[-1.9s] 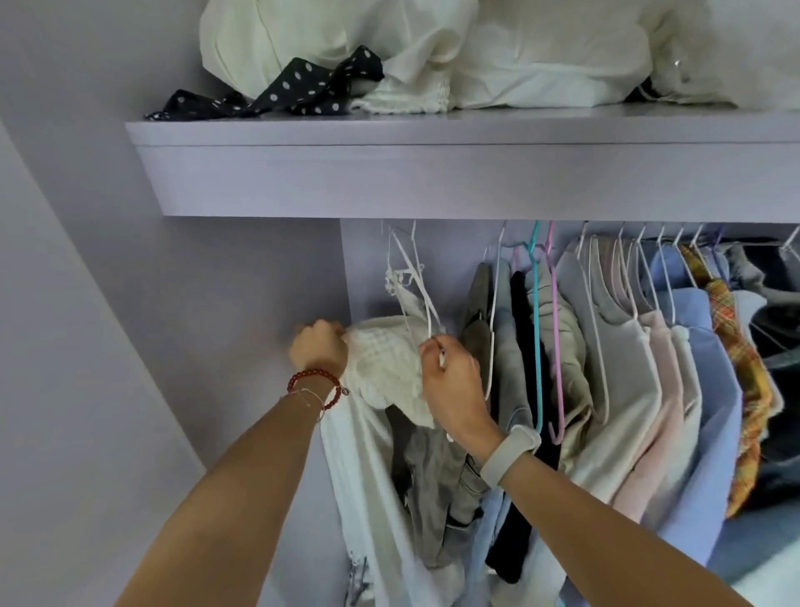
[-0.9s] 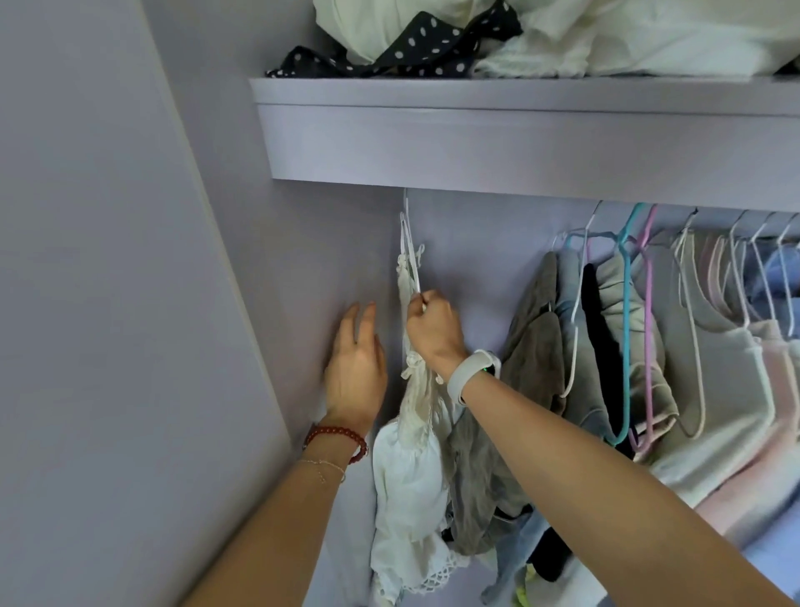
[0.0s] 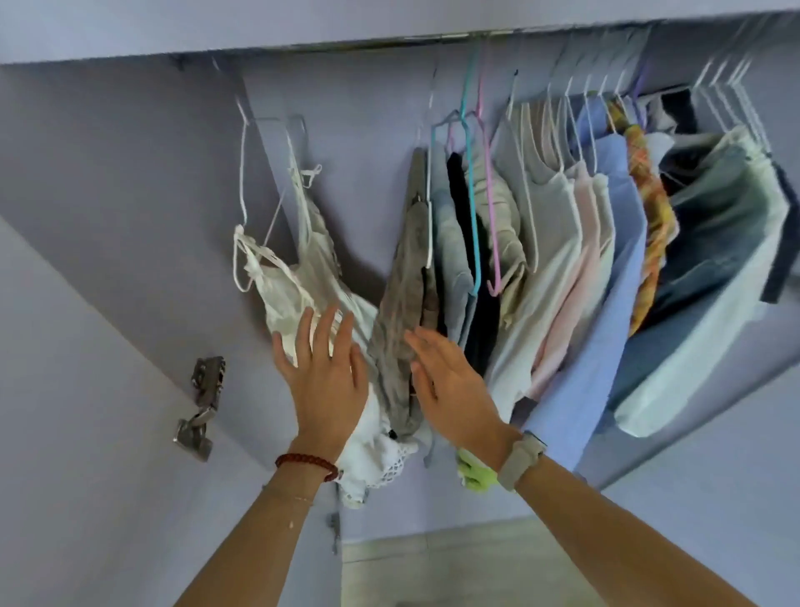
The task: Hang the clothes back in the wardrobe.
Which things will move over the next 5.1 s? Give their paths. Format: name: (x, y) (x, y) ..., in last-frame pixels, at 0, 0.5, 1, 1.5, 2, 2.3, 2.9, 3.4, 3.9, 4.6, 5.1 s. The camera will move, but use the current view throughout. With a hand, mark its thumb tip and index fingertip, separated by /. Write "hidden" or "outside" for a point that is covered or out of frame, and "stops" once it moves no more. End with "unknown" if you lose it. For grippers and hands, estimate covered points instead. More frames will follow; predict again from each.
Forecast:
cream smocked dress on teal hanger: hidden outside outside outside outside outside outside outside outside (458, 568) (364, 512)
left hand: (351, 343)/(349, 314) outside unknown
right hand: (416, 364)/(409, 335) outside unknown

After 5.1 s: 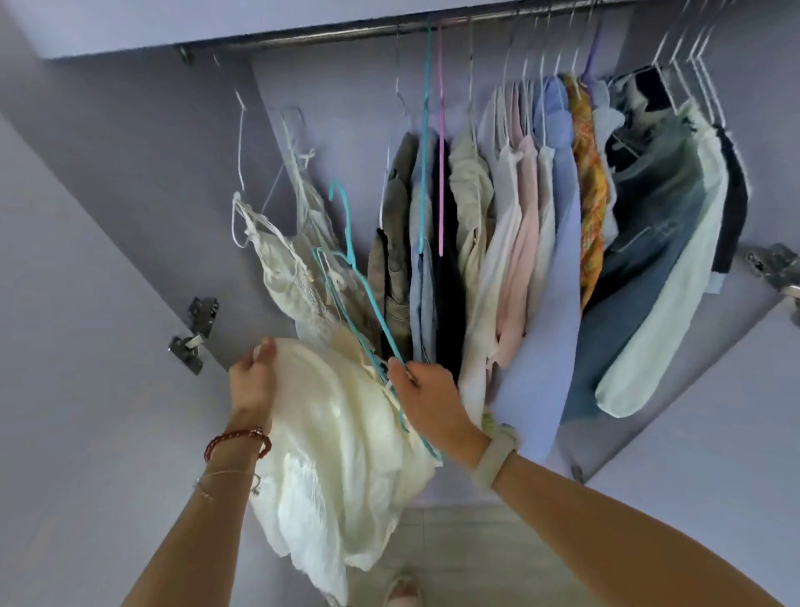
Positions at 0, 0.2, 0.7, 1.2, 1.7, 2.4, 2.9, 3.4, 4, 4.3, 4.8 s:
white lace-trimmed strappy dress on white hanger: (294, 282) (294, 282) (294, 282) (294, 282) (294, 282) (309, 286) (290, 282) (296, 274) hidden hidden hidden
cream smocked dress on teal hanger: (338, 451) (325, 415) (353, 333) (350, 324) (335, 302) (314, 313) (313, 324) (317, 335) (320, 336) (317, 287) (317, 287)
left hand: (269, 337)/(279, 357) (270, 310)/(281, 320) (341, 208)/(347, 211) (323, 214)/(322, 216) (306, 198)/(299, 183) (243, 196)/(237, 174) (224, 177)/(230, 179) (243, 198)/(246, 195) (240, 208)/(222, 184) (396, 310)/(396, 275) outside
right hand: (392, 357)/(416, 396) (356, 291)/(365, 331) (401, 233)/(399, 262) (387, 255)/(394, 282) (350, 213)/(352, 233) (269, 159)/(272, 189) (237, 182)/(242, 212) (271, 210)/(267, 216) (330, 249)/(322, 221) (459, 357)/(452, 324) outside

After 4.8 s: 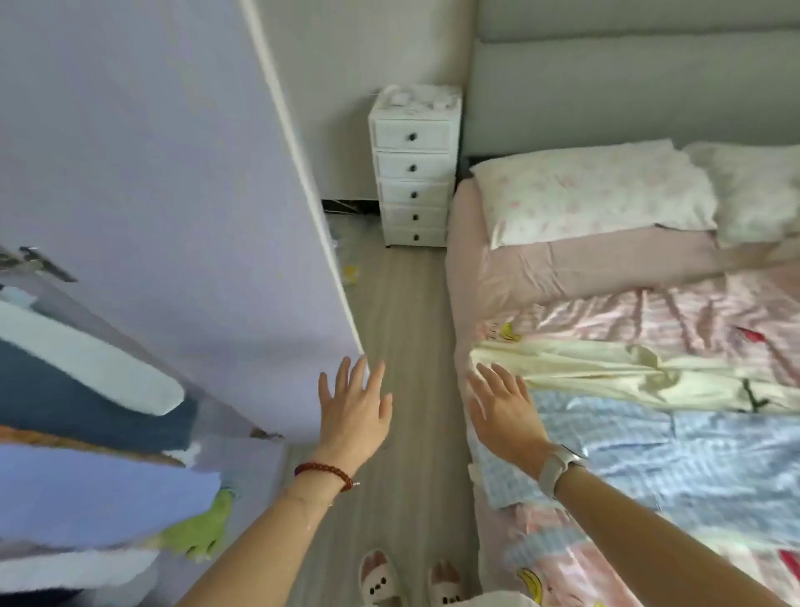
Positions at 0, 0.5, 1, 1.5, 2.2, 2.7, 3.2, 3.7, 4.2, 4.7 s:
blue gingham dress on hanger: (662, 457) (662, 457) (694, 480) (730, 494) (589, 436) (333, 494) outside outside hidden hidden
left hand: (386, 390)/(379, 357) (594, 417)/(596, 390) (687, 446)/(685, 422) (726, 437)/(710, 440) (541, 388)/(534, 395) (262, 478)/(269, 474) outside outside unknown
right hand: (471, 393)/(466, 362) (720, 500)/(731, 488) outside outside (692, 434)/(706, 476) (375, 451)/(409, 467) (112, 500)/(125, 496) outside unknown

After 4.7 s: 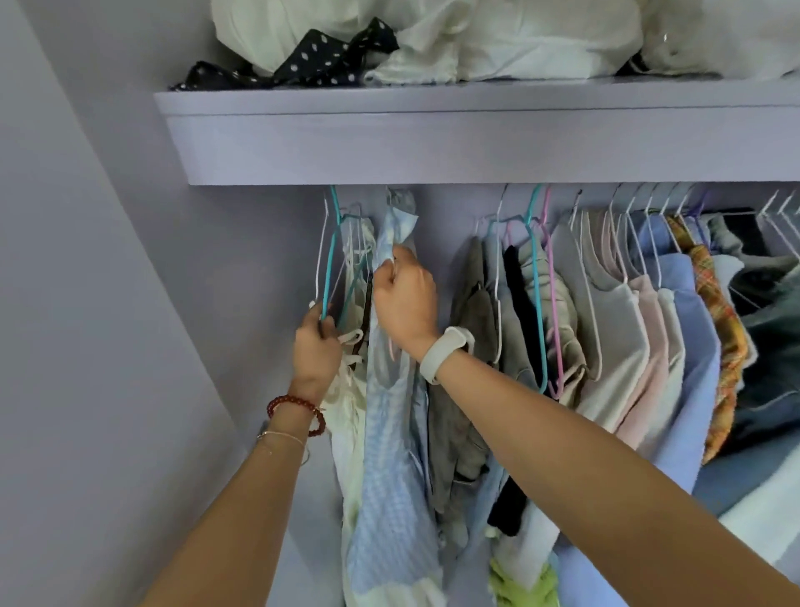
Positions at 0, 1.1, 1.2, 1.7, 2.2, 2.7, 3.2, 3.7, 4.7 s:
blue gingham dress on hanger: (394, 432) (385, 416) (393, 350) stops
left hand: (324, 317)/(327, 304) (326, 305)/(312, 282) (330, 312)/(312, 280) (525, 534)/(531, 484) unknown
right hand: (389, 260)/(388, 252) (367, 414)/(359, 382) (382, 407)/(379, 373) outside/(651, 606) unknown

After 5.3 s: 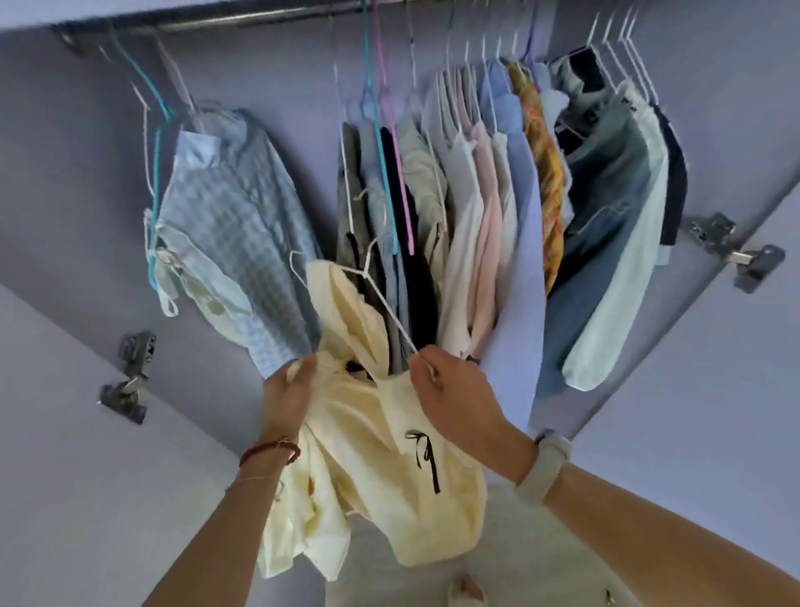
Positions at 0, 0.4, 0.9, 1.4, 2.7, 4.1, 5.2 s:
cream smocked dress on teal hanger: (212, 307) (212, 307) (211, 311) (234, 310) stops
blue gingham dress on hanger: (238, 244) (238, 244) (238, 244) (241, 269) (246, 190) stops
pale yellow garment with black bows on hanger: (381, 444) (339, 389) (339, 359) (361, 347) (344, 330) (294, 279) (294, 279)
left hand: (314, 353)/(319, 372) (278, 277)/(289, 274) (176, 199)/(166, 208) (206, 187)/(206, 181) (231, 175)/(229, 165) (347, 157)/(330, 130) (425, 161)/(412, 118)
right hand: (408, 354)/(428, 384) (317, 234)/(302, 245) (306, 194)/(294, 203) (354, 199)/(356, 203) (250, 154)/(255, 167) (409, 165)/(410, 155) (466, 147)/(516, 105)

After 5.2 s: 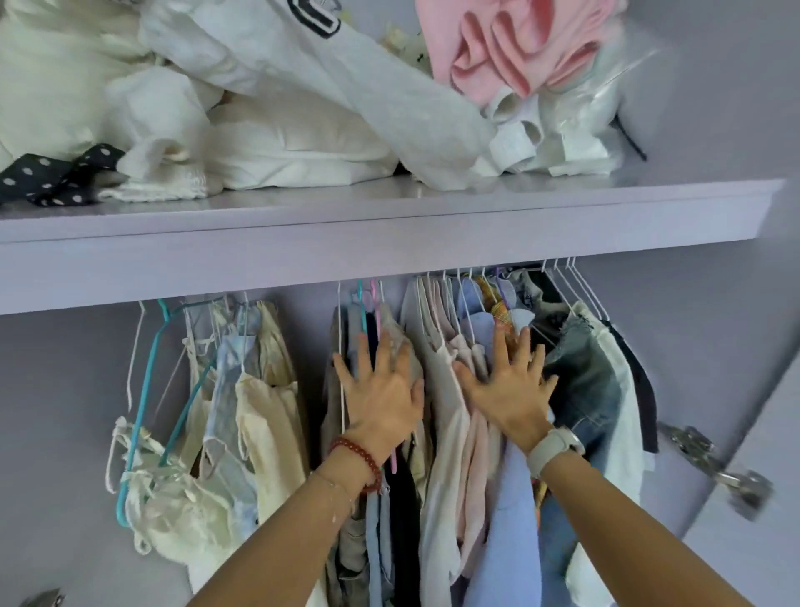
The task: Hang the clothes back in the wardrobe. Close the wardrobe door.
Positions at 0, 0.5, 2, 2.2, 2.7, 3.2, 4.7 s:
right wardrobe door: (762, 513) (762, 513) (762, 513) (762, 513) outside hidden outside
left hand: (415, 374)/(403, 333) (391, 387)/(384, 337) (483, 440)/(473, 389) (676, 484)/(668, 416) unknown
right hand: (454, 362)/(495, 324) (487, 358)/(516, 322) (656, 445)/(659, 393) outside unknown

